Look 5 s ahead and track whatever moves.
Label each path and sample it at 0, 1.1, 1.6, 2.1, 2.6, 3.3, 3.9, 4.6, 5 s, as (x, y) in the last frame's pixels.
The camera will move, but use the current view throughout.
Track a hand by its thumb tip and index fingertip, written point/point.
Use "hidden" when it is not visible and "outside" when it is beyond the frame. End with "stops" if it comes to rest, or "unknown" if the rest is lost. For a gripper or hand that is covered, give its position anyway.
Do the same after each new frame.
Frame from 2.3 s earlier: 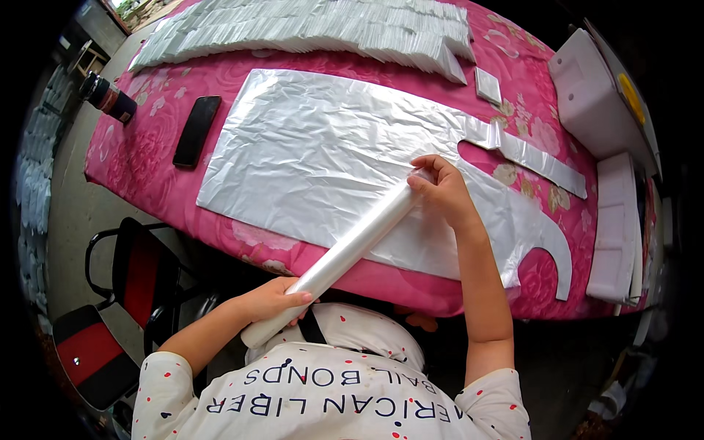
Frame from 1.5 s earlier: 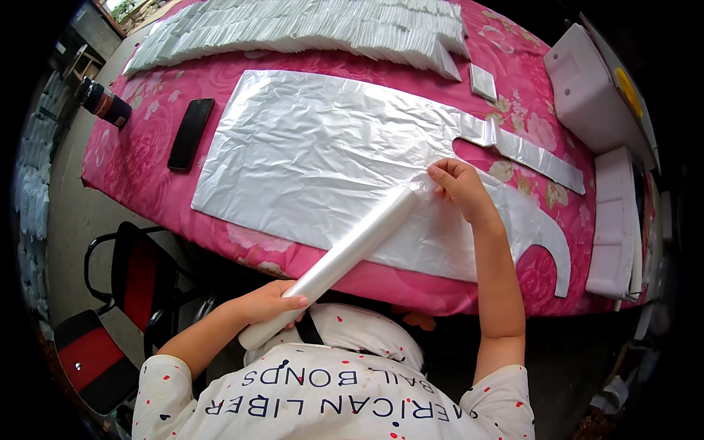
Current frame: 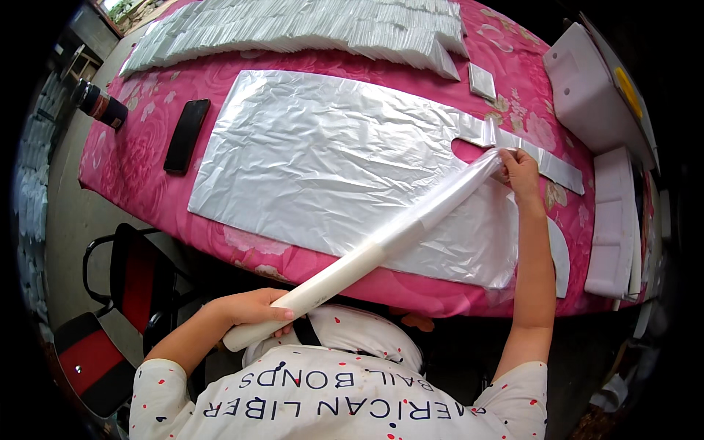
cream plastic tube: (326, 284) (382, 211) (415, 204) (410, 226) (405, 144) (398, 162) (398, 162) (398, 162) (413, 144)
thin white plastic apron: (433, 207) (408, 175) (398, 182) (401, 193) (393, 211) (390, 218) (400, 200) (401, 184) (400, 188)
left hand: (295, 319)/(302, 318) (363, 300)/(381, 247) (379, 311)/(387, 259) (363, 299)/(390, 264) (373, 300)/(398, 278) (354, 298)/(385, 277) (377, 233)/(380, 199) (390, 263)/(390, 214) (387, 249)/(390, 210)
right hand: (498, 150)/(498, 155) (450, 124)/(451, 125) (433, 227)/(435, 194) (438, 247)/(435, 214) (423, 163)/(416, 134) (395, 269)/(378, 249) (404, 223)/(410, 236) (412, 227)/(423, 206) (447, 194)/(443, 167)

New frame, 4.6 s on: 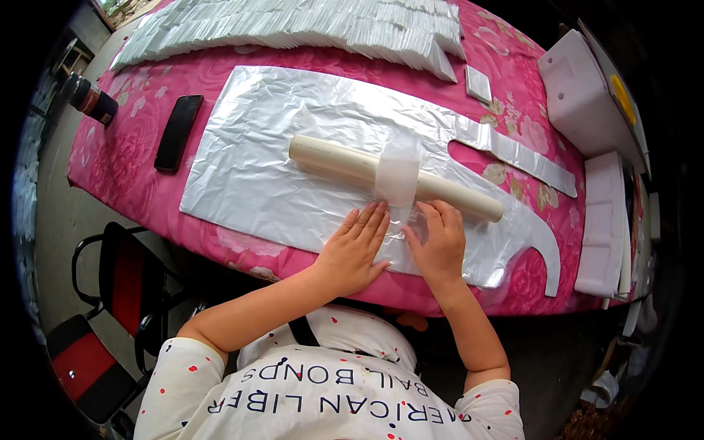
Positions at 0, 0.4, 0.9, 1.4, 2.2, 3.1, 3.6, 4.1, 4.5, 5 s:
cream plastic tube: (398, 177) (412, 146) (413, 134) stops
thin white plastic apron: (397, 185) (396, 188) (393, 191) (383, 233) (383, 211) (388, 214) (375, 216) (310, 289) (487, 81) (486, 84)
left hand: (386, 263)/(386, 215) (382, 250)/(386, 210) (370, 237)/(387, 215) (356, 262)/(381, 241) (371, 225)/(357, 175) (409, 254)/(393, 186) (319, 288)/(325, 280) (296, 303)/(303, 283) (316, 296)/(322, 280) (319, 283)/(326, 267)
right hand: (408, 227)/(419, 207) (442, 196)/(440, 168) (416, 221)/(398, 202) (400, 255)/(392, 242) (392, 217)/(402, 227) (406, 235)/(415, 232) (339, 220)/(347, 182) (330, 283)/(330, 279) (494, 88)/(491, 89) (463, 115)/(469, 102)

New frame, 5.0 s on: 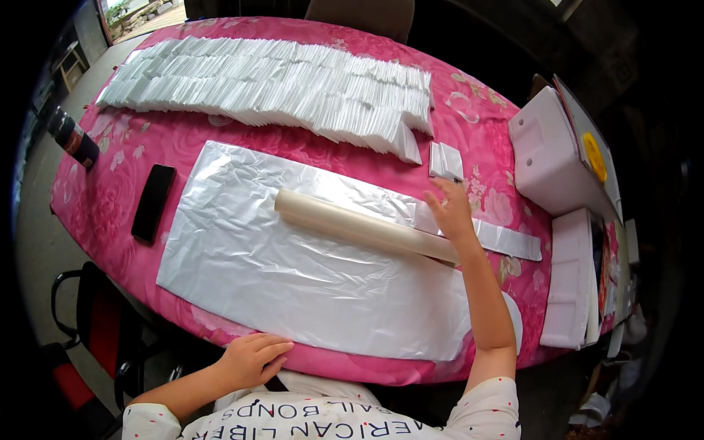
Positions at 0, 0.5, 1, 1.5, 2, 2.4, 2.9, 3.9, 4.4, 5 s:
cream plastic tube: (368, 225) (365, 282) (400, 306) (401, 306) (411, 321) (394, 312) stops
thin white plastic apron: (310, 253) (310, 253) (310, 253) (347, 260) (342, 259) (312, 256) (312, 263) (298, 242) (289, 251) (304, 247)
left hand: (285, 359)/(291, 347) (367, 338)/(372, 294) (396, 356)/(408, 321) (398, 355)/(409, 322) (379, 302)/(380, 292) (231, 221)/(238, 203) (379, 318)/(390, 288) (378, 304)/(386, 273) stops
right hand: (426, 197)/(434, 181) (388, 338)/(386, 311) (501, 313)/(507, 301) (480, 301)/(486, 300) (370, 368)/(370, 349) (380, 380)/(390, 369) (365, 384)/(374, 379) (449, 203)/(441, 197) (526, 202)/(521, 185) (244, 324)/(232, 284)

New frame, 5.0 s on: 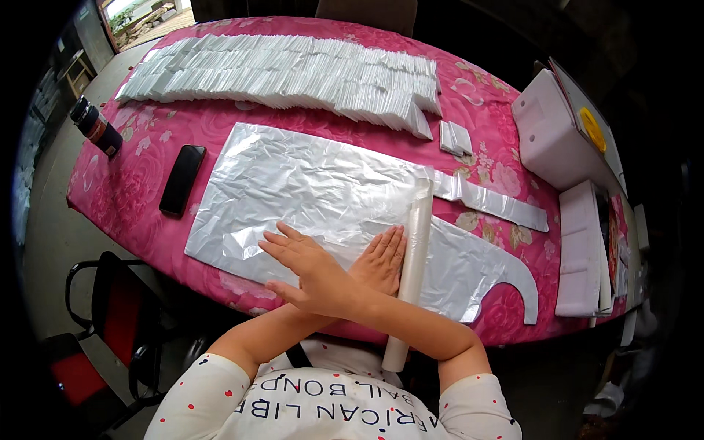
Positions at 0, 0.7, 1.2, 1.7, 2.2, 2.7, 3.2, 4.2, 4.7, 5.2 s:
cream plastic tube: (411, 275) (405, 274) (287, 237) (230, 218) (284, 219) (356, 229) (364, 253) (327, 302) (322, 306) (352, 332)
thin white plastic apron: (326, 209) (325, 219) (279, 215) (238, 189) (293, 187) (370, 199) (379, 226) (358, 277) (351, 283) (419, 259)
left hand: (393, 269)/(399, 236) (384, 167)/(393, 179) (210, 249)/(220, 241) (233, 305)/(203, 264) (262, 317)/(284, 298) (333, 333)/(326, 316) (340, 329)/(349, 326) (299, 333)/(297, 342) (291, 341)/(294, 348) (288, 348)/(286, 327)
right hand: (269, 284)/(259, 244) (401, 307)/(398, 276) (299, 277)/(288, 247) (209, 222)/(209, 187) (265, 202)/(270, 180) (344, 228)/(340, 199) (361, 246)/(351, 225) (421, 208)/(417, 207) (409, 228)/(410, 234) (472, 210)/(471, 216)

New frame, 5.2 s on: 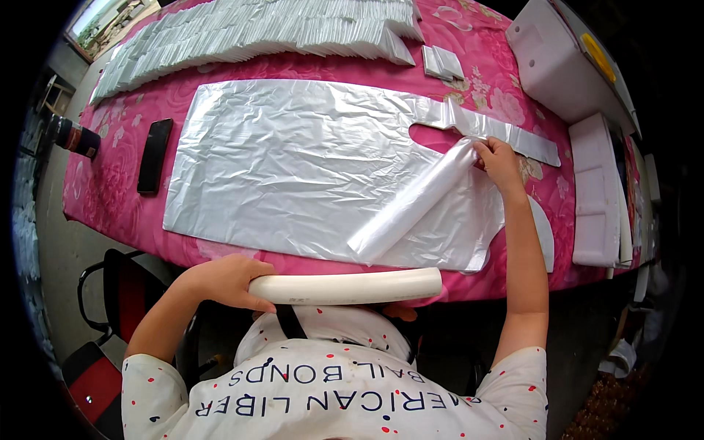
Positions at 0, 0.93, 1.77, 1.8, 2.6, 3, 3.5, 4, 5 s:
cream plastic tube: (345, 288) (350, 214) (364, 231) (362, 225) (367, 152) stops
thin white plastic apron: (416, 200) (371, 186) (365, 202) (365, 200) (362, 211) (362, 216) (368, 183) stops
left hand: (275, 312)/(274, 288) (353, 312)/(367, 262) (352, 296)/(377, 277) (351, 296)/(376, 276) (331, 291)/(358, 270) (337, 260)/(355, 236) (351, 216)/(349, 192) (369, 258)/(365, 208) (356, 221)/(365, 200)
right hand: (474, 143)/(475, 151) (371, 230)/(365, 201) (397, 244)/(382, 220) (396, 236)/(380, 212) (381, 265)/(352, 246) (377, 250)/(367, 236) (376, 207)/(380, 217) (373, 218)/(384, 210) (393, 216)/(375, 198)

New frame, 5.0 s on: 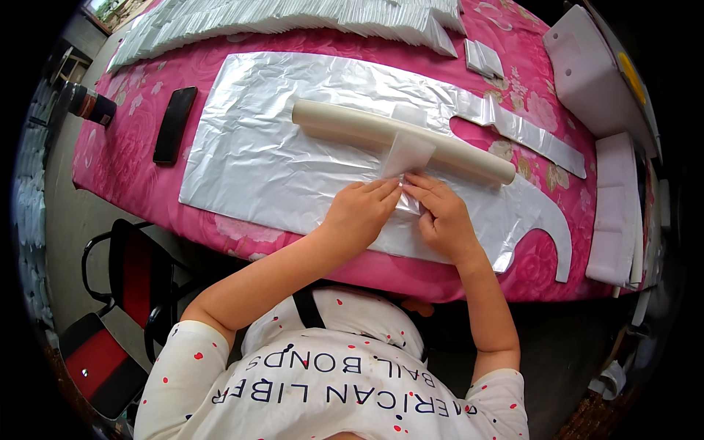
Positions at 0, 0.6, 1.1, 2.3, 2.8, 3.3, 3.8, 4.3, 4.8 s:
thin white plastic apron: (404, 167) (386, 212) (384, 212) (383, 214) (386, 198) (383, 194) (393, 194) stops
left hand: (387, 210)/(398, 189) (366, 269)/(383, 247) (357, 262)/(375, 246) (353, 256)/(375, 240) (363, 220)/(362, 186) (364, 203)/(354, 161) (401, 233)/(395, 176) (407, 236)/(388, 171) unknown
right hand: (424, 209)/(409, 189) (397, 250)/(389, 239) (395, 251)/(386, 241) (399, 249)/(390, 237) (401, 211)/(404, 216) (398, 190)/(403, 206) (398, 188)/(405, 209) (398, 200)/(405, 212) (400, 209)/(408, 208)

